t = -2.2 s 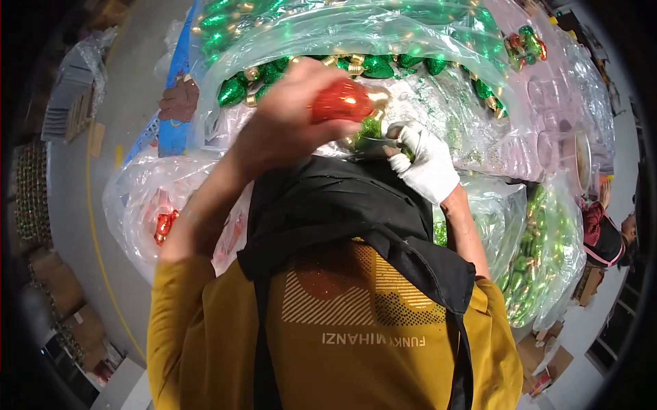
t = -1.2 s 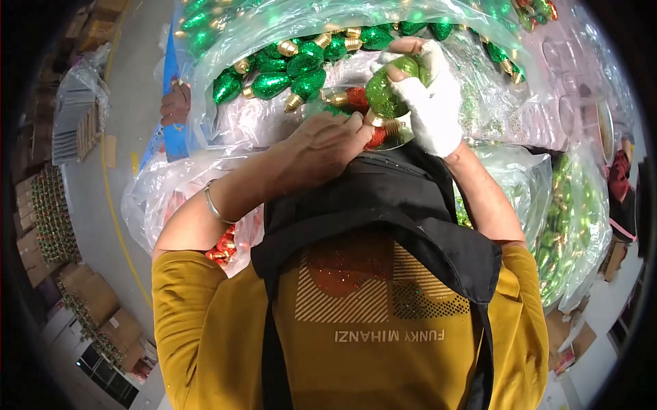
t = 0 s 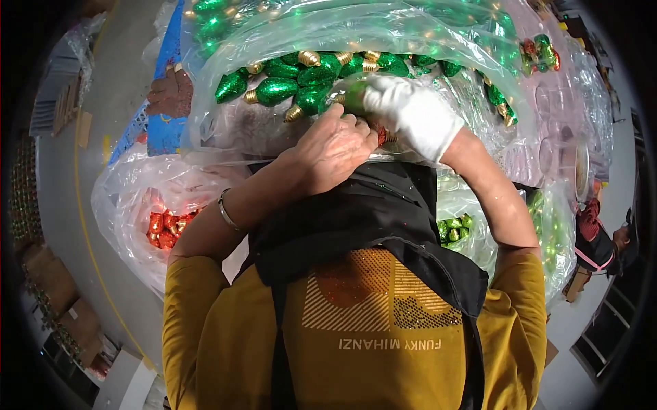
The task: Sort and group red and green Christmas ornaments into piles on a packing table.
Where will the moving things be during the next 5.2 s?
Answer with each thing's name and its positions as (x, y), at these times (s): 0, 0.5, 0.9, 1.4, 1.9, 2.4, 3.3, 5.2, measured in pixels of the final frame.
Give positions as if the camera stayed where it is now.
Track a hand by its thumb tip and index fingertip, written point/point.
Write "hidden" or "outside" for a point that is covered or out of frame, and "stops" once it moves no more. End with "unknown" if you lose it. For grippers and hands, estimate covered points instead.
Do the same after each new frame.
clear plastic tub: (364, 125) (362, 126) (356, 115) (362, 113) (358, 119) (369, 127) (392, 137) (392, 137)
lime glitter bulb ornament: (356, 95) (351, 100) (354, 85) (359, 81) (357, 86) hidden hidden hidden
dark green glitter bulb ornament: hidden hidden hidden (390, 102) (376, 107) (392, 117) (426, 140) (426, 140)
plastic bag of lime ornaments: (462, 228) (462, 228) (462, 228) (462, 228) (462, 228) (462, 228) (427, 236) (445, 234)
left hand: (347, 152)/(364, 132) (371, 164)/(369, 145) (367, 160)/(374, 123) (361, 151)/(368, 124) (366, 144)/(371, 115) (369, 106)/(378, 83) (400, 76)/(417, 46) (565, 231)/(560, 227)
right hand: (387, 111)/(376, 96) (376, 104)/(375, 98) (389, 66)/(398, 54) (389, 107)/(393, 81) (389, 108)/(387, 104) (380, 101)/(379, 96) (416, 288)/(418, 284) (510, 312)/(512, 313)

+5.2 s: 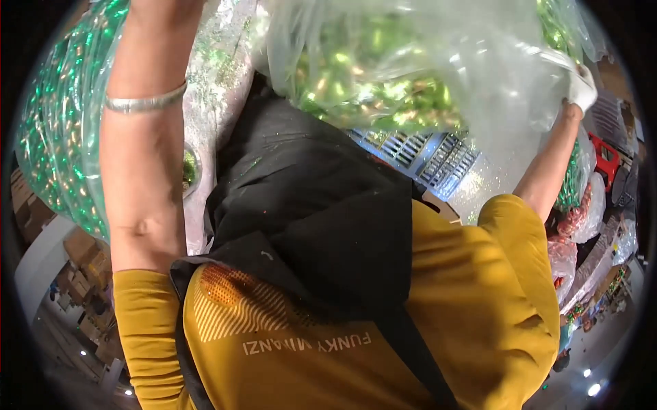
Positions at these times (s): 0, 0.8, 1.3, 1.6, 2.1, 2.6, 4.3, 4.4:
plastic bag of lime ornaments: (390, 77) (388, 74) (387, 76) (372, 79) (389, 60) (383, 70) (302, 97) (302, 97)
red glitter bulb ornament: hidden hidden hidden hidden hidden hidden (253, 297) (242, 313)
right hand: (569, 61)/(574, 60) (374, 149)/(371, 144) (367, 114)/(367, 111) (477, 58)/(472, 53) (388, 130)/(388, 123) (409, 160)/(407, 156) (153, 29)/(152, 23) (151, 22)/(154, 15)

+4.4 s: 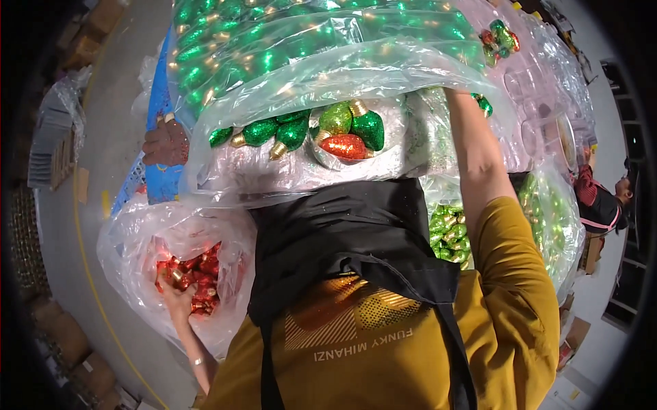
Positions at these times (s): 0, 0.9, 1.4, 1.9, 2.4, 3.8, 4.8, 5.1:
clear plastic tub: (347, 136) (347, 136) (347, 136) (333, 144) (340, 141) (358, 156) (538, 94) (493, 44)
large plastic bag of dark green ornaments: (323, 49) (323, 49) (323, 49) (323, 49) (323, 49) (323, 49) outside outside
red glitter bulb ornament: (172, 278) (347, 106) (327, 109) hidden hidden hidden hidden hidden
dark green glitter bulb ornament: hidden (400, 98) (359, 116) (339, 144) (340, 142) (356, 172) (547, 81) (505, 36)
lime glitter bulb ornament: hidden (435, 136) (414, 132) (395, 125) (360, 121) (367, 149) hidden hidden
left hand: (192, 282)/(164, 265) (339, 106)/(349, 88) (330, 102)/(351, 84) (334, 106)/(345, 95) (329, 117)/(335, 111) (351, 149)/(367, 114) (280, 122)/(278, 112) (249, 126)/(249, 115)
right hand: (427, 48)/(429, 46) (407, 118)/(396, 96) (373, 131)/(370, 111) (342, 129)/(344, 122) (344, 96)/(346, 96) (380, 129)/(384, 122) (551, 105)/(554, 103) (507, 51)/(510, 51)

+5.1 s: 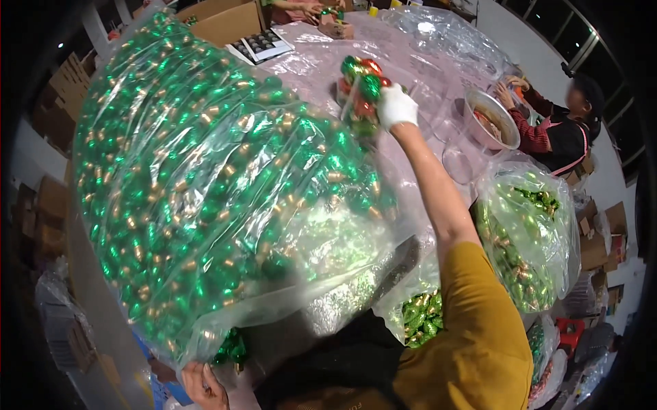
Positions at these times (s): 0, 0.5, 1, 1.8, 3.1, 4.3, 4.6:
clear plastic tub: (364, 106) (352, 68) stops
clear plastic tub: (464, 162) (422, 136) (334, 366) (290, 317) stops
large plastic bag of dark green ornaments: (210, 184) (228, 209) (214, 259) (205, 202) (225, 286) stops
red glitter bulb ornament: hidden hidden hidden hidden outside outside (233, 373)
dark green glitter bulb ornament: hidden hidden hidden hidden hidden (278, 240) (281, 333)
lime glitter bulb ornament: hidden hidden hidden hidden hidden (324, 260) (321, 349)
left hand: (208, 369)/(203, 363) (216, 356)/(213, 346) (187, 281)/(183, 262) (197, 309)/(183, 292) outside outside (247, 377)/(212, 369)
right hand: (382, 103)/(384, 98) (427, 103)/(431, 100) (364, 349)/(364, 347) (294, 253)/(294, 242) (449, 266)/(447, 266) (273, 249)/(272, 228) (272, 343)/(272, 305)

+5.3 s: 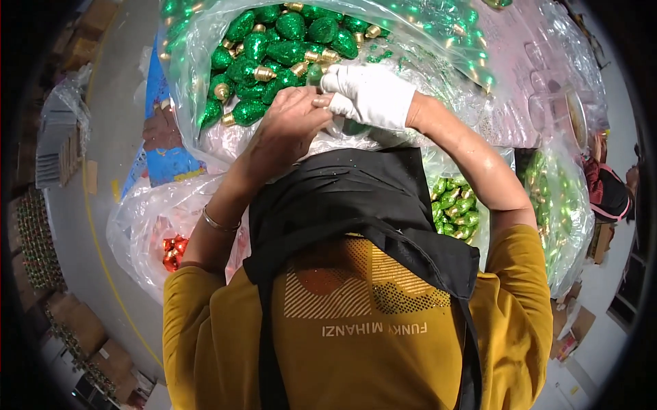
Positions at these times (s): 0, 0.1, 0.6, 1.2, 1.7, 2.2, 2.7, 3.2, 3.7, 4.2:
clear plastic tub: (347, 115) (350, 120) (339, 122) (341, 128) (328, 129) (340, 124) (343, 122) (319, 121) (337, 122) (337, 122)
red glitter bulb ornament: (333, 105) (334, 110) (332, 126) (328, 133) (335, 147) (333, 135) (332, 124) (311, 112) (315, 121) (315, 121)
dark green glitter bulb ornament: (355, 125) (360, 127) (359, 130) (356, 134) (357, 134) (357, 135) (358, 136) (331, 136) (344, 137) (344, 137)
lime glitter bulb ornament: (365, 103) (356, 104) (338, 98) (331, 105) hidden hidden hidden (338, 110) (344, 106) (344, 106)
left hand: (324, 125)/(331, 117) (322, 127)/(329, 120) (320, 154)/(334, 143) (311, 165)/(333, 152) (311, 168)/(327, 153) (317, 159)/(326, 149) (318, 153)/(327, 139) (285, 147)/(305, 133) (181, 199)/(180, 198) (221, 256)/(213, 253)
right hand: (327, 94)/(330, 85) (338, 94)/(340, 87) (360, 112)/(362, 107) (361, 120)/(358, 117) (337, 139)/(331, 134) (336, 141)/(333, 133) (330, 113)/(330, 108) (455, 138)/(437, 128) (419, 192)/(427, 196) (480, 148)/(474, 139)

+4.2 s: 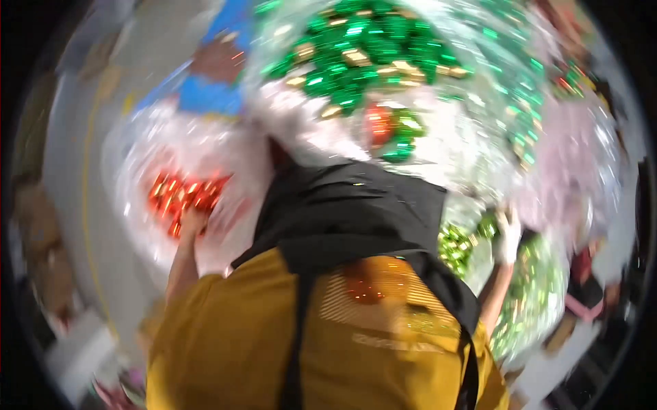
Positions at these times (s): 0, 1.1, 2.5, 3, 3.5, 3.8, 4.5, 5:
clear plastic tub: (392, 133) (392, 133) (390, 131) (403, 145) (406, 136) (406, 134) (404, 142) (406, 153)
red glitter bulb ornament: (379, 125) hidden (380, 109) hidden hidden hidden hidden hidden
red glitter bulb ornament: (195, 205) (426, 129) (414, 153) (417, 156) (418, 145) (416, 147) (417, 151) (417, 157)
dark green glitter bulb ornament: hidden (484, 173) (439, 138) (428, 126) (416, 115) (410, 109) (410, 124) (412, 126)
lime glitter bulb ornament: (489, 223) (490, 209) hidden hidden hidden (433, 109) (410, 95) (404, 105)
left hand: (210, 209)/(203, 203) (428, 150)/(422, 117) (388, 155)/(409, 149) (384, 150)/(417, 152) (379, 147)/(415, 144) (380, 146)/(412, 143) (388, 153)/(411, 143) (383, 161)/(401, 152)
right hand: (503, 215)/(501, 205) (512, 175)/(502, 152) (434, 107)/(436, 98) (405, 115)/(404, 108) (400, 84)/(395, 70) (423, 103)/(419, 87) (423, 111)/(418, 92) (421, 115)/(424, 100)

